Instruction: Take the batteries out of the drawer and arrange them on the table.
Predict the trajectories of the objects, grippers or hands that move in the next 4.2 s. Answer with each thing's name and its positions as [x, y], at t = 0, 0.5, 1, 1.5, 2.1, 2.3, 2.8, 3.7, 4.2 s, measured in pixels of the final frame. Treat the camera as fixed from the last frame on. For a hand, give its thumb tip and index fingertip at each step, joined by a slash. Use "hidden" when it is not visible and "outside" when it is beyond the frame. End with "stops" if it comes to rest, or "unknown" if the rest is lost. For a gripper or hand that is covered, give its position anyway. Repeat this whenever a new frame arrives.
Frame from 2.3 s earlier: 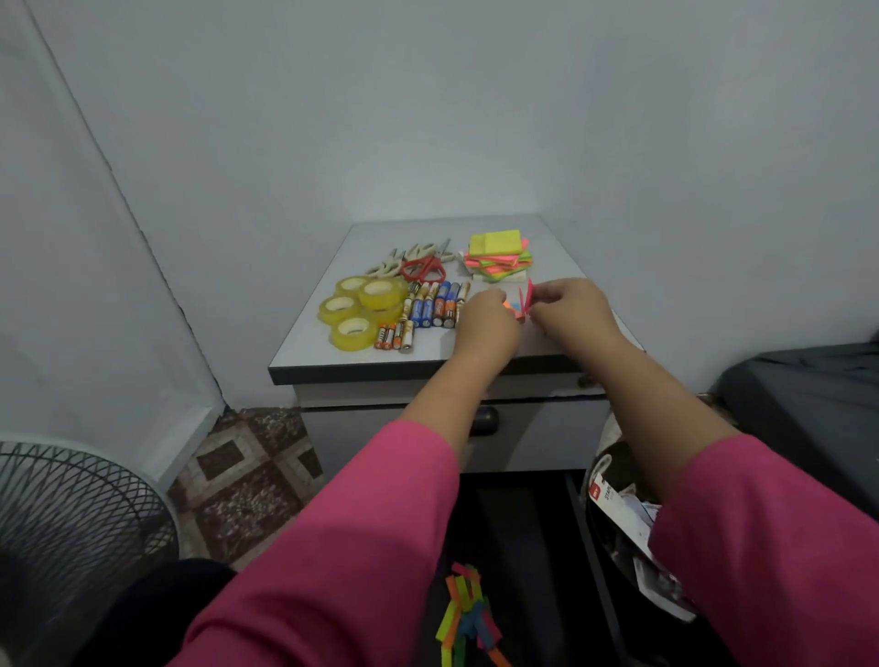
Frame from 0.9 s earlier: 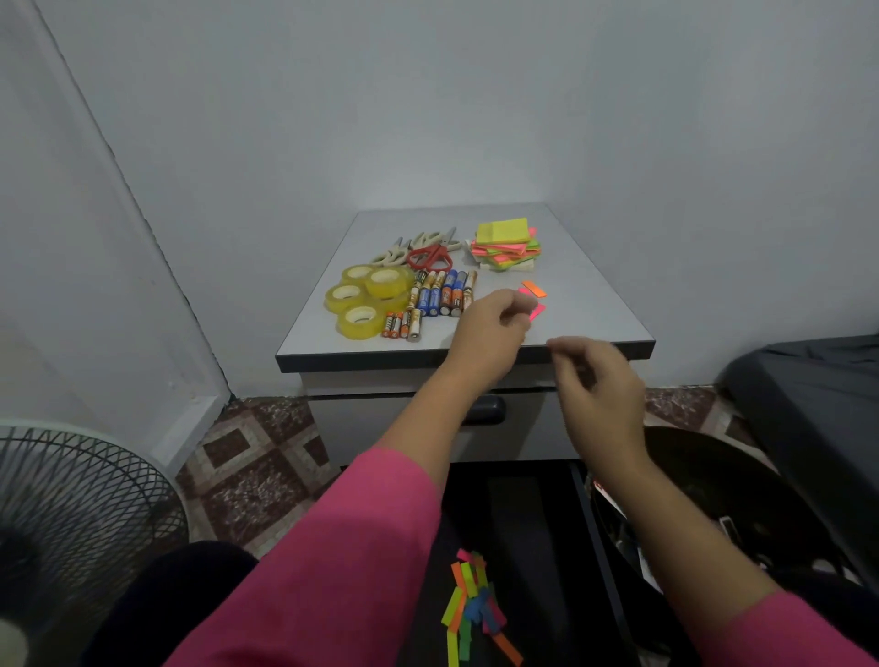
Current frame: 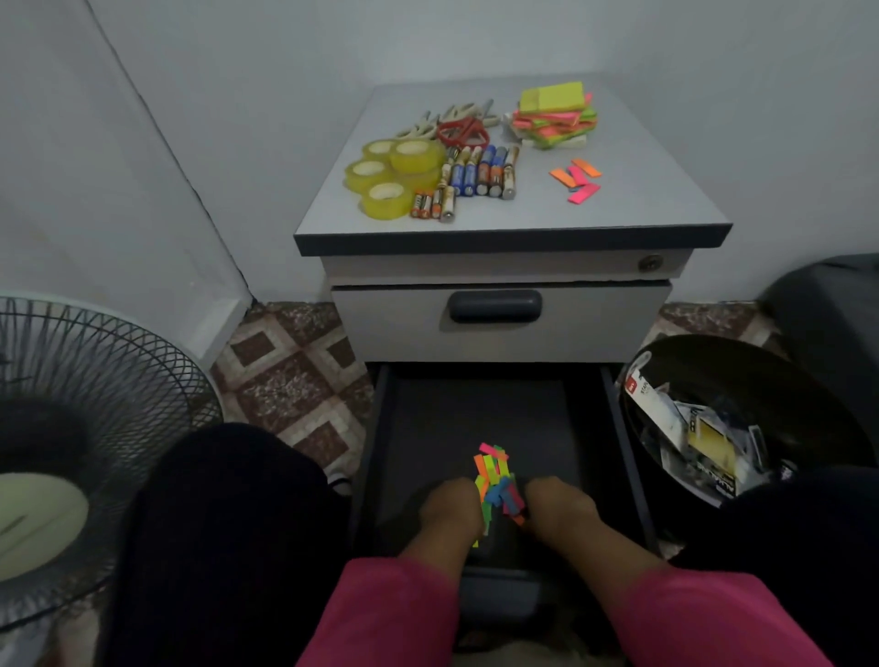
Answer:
multicolored label strips: hidden [510, 490] [510, 489] [508, 482] [526, 457] [524, 415] [615, 178] [594, 177] [604, 182]
yellow label strips: hidden hidden hidden hidden [488, 465] [486, 427] [551, 220] [573, 182] [570, 183]
left hand: [477, 526]/[464, 504] [482, 512]/[461, 501] [477, 472]/[469, 478] [485, 493]/[471, 482] [490, 468]/[486, 457] [492, 424]/[485, 415] [567, 198]/[553, 186] [569, 140]/[579, 126] [570, 148]/[586, 132]
right hand: [520, 505]/[527, 499] [528, 516]/[535, 507] [516, 488]/[529, 483] [516, 487]/[515, 484] [519, 451]/[528, 465] [523, 413]/[524, 420] [615, 177]/[618, 177] [605, 163]/[615, 155] [623, 159]/[617, 151]

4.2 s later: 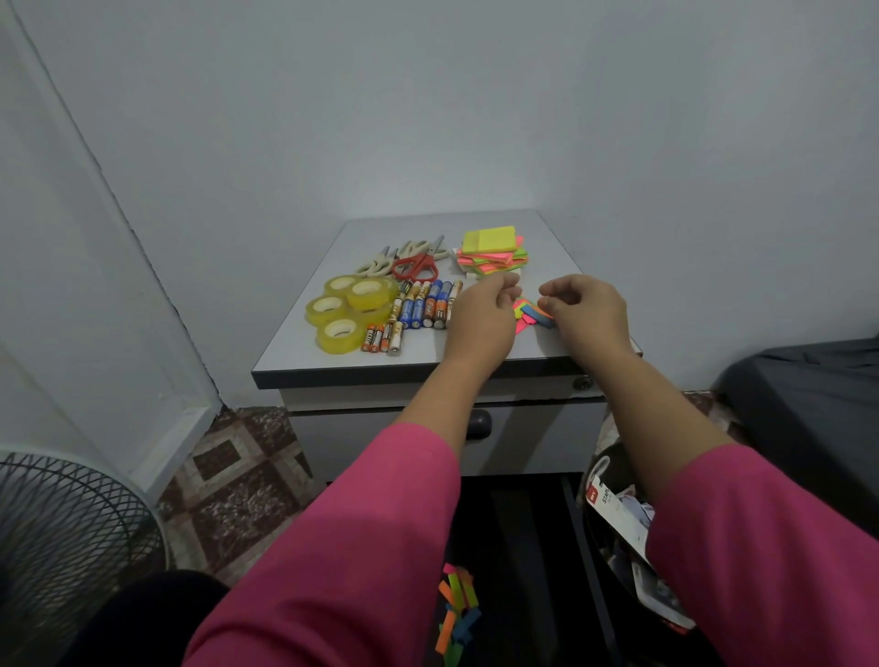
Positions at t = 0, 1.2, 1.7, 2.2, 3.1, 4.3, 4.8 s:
mixed neon label strips: [459, 597] [456, 604] [461, 616] [463, 615] [466, 606] [516, 302] [522, 308]
left hand: [499, 290]/[513, 276] [434, 597]/[453, 544] [457, 650]/[462, 579] [454, 625]/[448, 585] [443, 626]/[438, 613] [503, 322]/[485, 331] [501, 294]/[497, 295]
right hand: [546, 296]/[541, 289] outside/[489, 563] [462, 633]/[470, 584] [465, 619]/[479, 592] [477, 611]/[482, 606] [520, 313]/[534, 301] [534, 283]/[540, 281]

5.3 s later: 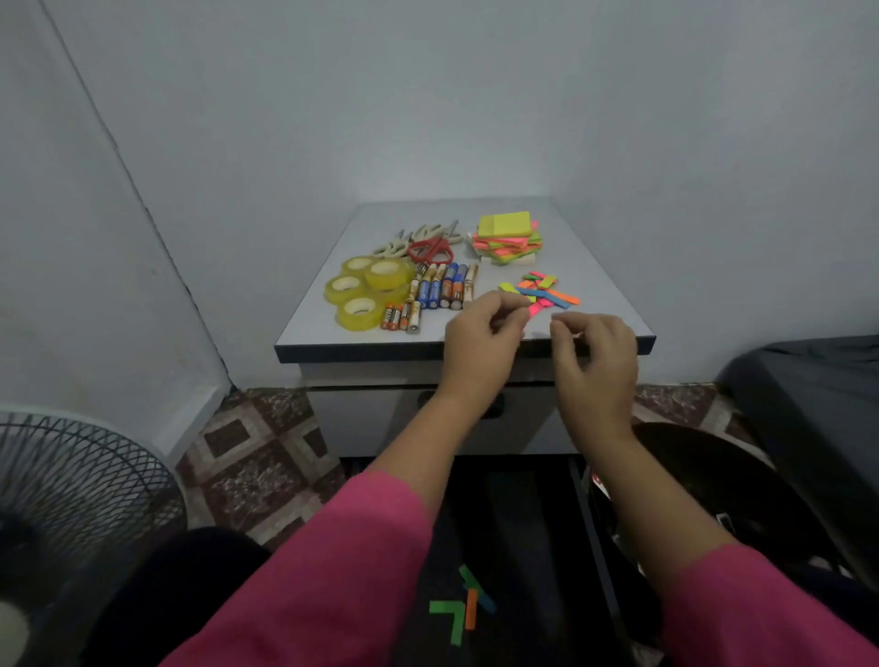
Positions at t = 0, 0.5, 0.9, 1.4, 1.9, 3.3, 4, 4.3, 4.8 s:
green and orange label strips: [467, 605] [467, 605] [468, 596] [471, 596] [482, 594] [511, 340] [525, 275] [520, 292] [520, 292]
left hand: [523, 313]/[532, 309] [439, 561]/[445, 555] [460, 618]/[435, 573] [440, 602]/[436, 593] [442, 600]/[438, 593] [500, 343]/[499, 341] [496, 280]/[497, 267] [492, 288]/[499, 266] [499, 300]/[512, 276]
right hand: [558, 323]/[553, 319] [495, 557]/[493, 547] [473, 588]/[490, 571] [480, 594]/[485, 585] [493, 591]/[497, 598] [522, 339]/[516, 321] [538, 267]/[537, 253] [547, 267]/[543, 257] [549, 277]/[537, 269]

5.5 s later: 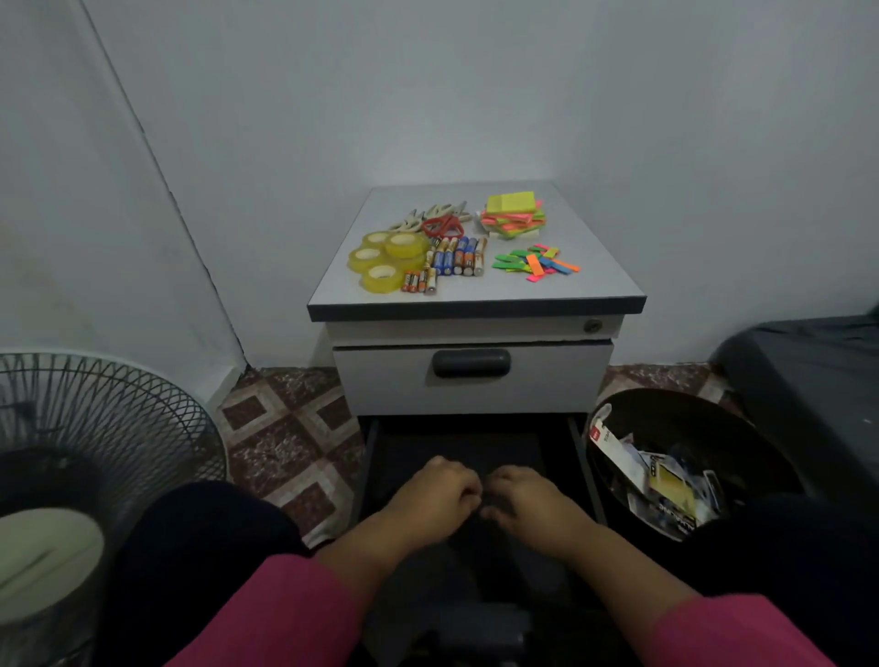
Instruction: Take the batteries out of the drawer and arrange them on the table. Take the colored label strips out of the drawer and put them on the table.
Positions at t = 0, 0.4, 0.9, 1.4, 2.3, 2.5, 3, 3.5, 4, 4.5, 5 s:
gray drawer with black interior: [478, 525] [478, 525] [476, 540] [475, 537] [474, 472] [473, 463] [473, 439] [473, 432] [470, 431] [470, 424] [470, 414]
left hand: [478, 493]/[481, 491] [452, 571]/[464, 578] [423, 640]/[466, 604] [429, 612]/[472, 578] [428, 475]/[424, 481] [426, 482]/[415, 491] [431, 450]/[435, 453] [459, 394]/[459, 387] [454, 394]/[454, 386] [461, 389]/[468, 372] [464, 395]/[472, 369]
right hand: [480, 510]/[474, 488] [490, 603]/[498, 578] [511, 653]/[488, 600] [514, 639]/[484, 594] [551, 499]/[552, 501] [552, 478]/[552, 482] [541, 458]/[535, 448] [563, 454]/[569, 453] [579, 458]/[584, 461] [542, 450]/[543, 453] [539, 448]/[539, 443]

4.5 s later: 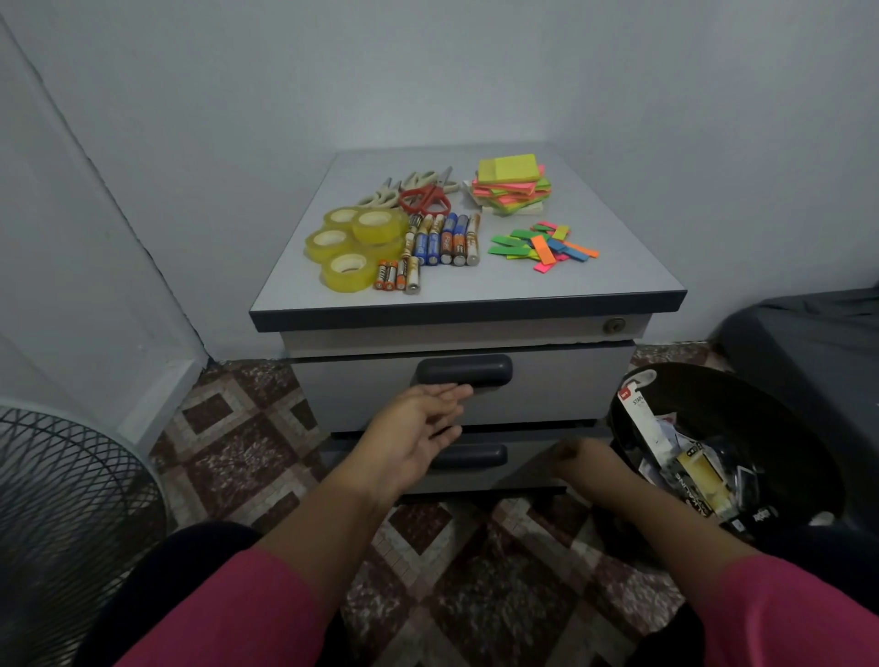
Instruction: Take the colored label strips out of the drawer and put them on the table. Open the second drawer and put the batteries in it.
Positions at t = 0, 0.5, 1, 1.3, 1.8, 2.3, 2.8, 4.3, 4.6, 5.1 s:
gray drawer with black interior: [467, 457] [469, 448] [470, 449] [485, 474] [485, 474] hidden hidden hidden hidden hidden
gray drawer with cardboard dividers: [464, 385] [464, 385] [464, 385] [464, 385] [468, 408] [473, 433] [471, 458] [458, 482] stops
left hand: [453, 408]/[461, 385] [457, 416]/[467, 382] [456, 427]/[467, 386] [454, 432]/[467, 393] [451, 411]/[472, 422] [417, 379]/[432, 375] [437, 434]/[441, 457] [407, 448]/[406, 456] [404, 435]/[412, 432] [387, 304]/[403, 272]
right hand: [547, 466]/[548, 467] [544, 464]/[543, 455] [535, 485]/[538, 433] [529, 438]/[523, 434] [510, 380]/[505, 367] [492, 395]/[512, 419] [480, 427]/[510, 461] [504, 496]/[502, 455] [488, 475]/[492, 452] [419, 300]/[398, 252]

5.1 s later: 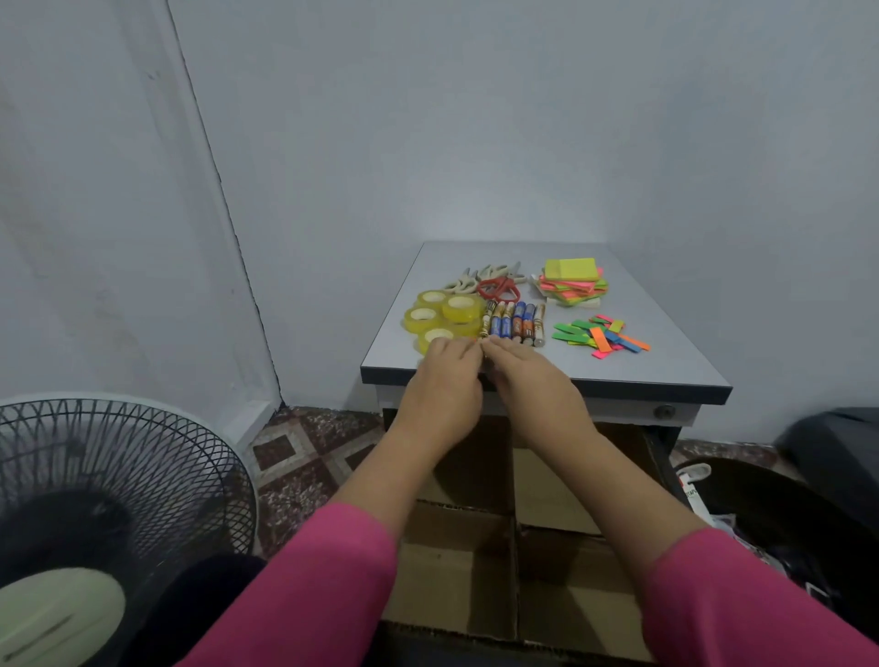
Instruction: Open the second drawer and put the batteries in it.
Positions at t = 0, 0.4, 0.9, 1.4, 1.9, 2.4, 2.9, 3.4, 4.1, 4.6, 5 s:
bunch of small orange batteries: [473, 351] [476, 353] [479, 355] [479, 457] [479, 590] hidden hidden hidden [479, 626] stops
gold and white battery: [491, 354] [493, 358] [505, 371] [533, 422] [534, 448] [525, 455] [525, 457] [521, 461] [486, 556] [492, 577] [497, 593]
left hand: [466, 370]/[481, 346] [469, 380]/[480, 347] [471, 384]/[482, 362] [472, 368]/[478, 348] [471, 566]/[493, 559] [480, 605]/[488, 593] [473, 620]/[487, 600] [477, 620]/[486, 592] [439, 572]/[449, 564] [434, 601]/[450, 604] [478, 604]/[469, 590]
right hand: [492, 370]/[479, 330] [491, 371]/[484, 343] [506, 393]/[509, 372] [534, 435]/[538, 409] [550, 446]/[550, 430] [540, 453]/[537, 437] [538, 455]/[537, 439] [535, 459]/[533, 443] [471, 551]/[471, 547] [486, 537]/[475, 537] [516, 476]/[511, 475]

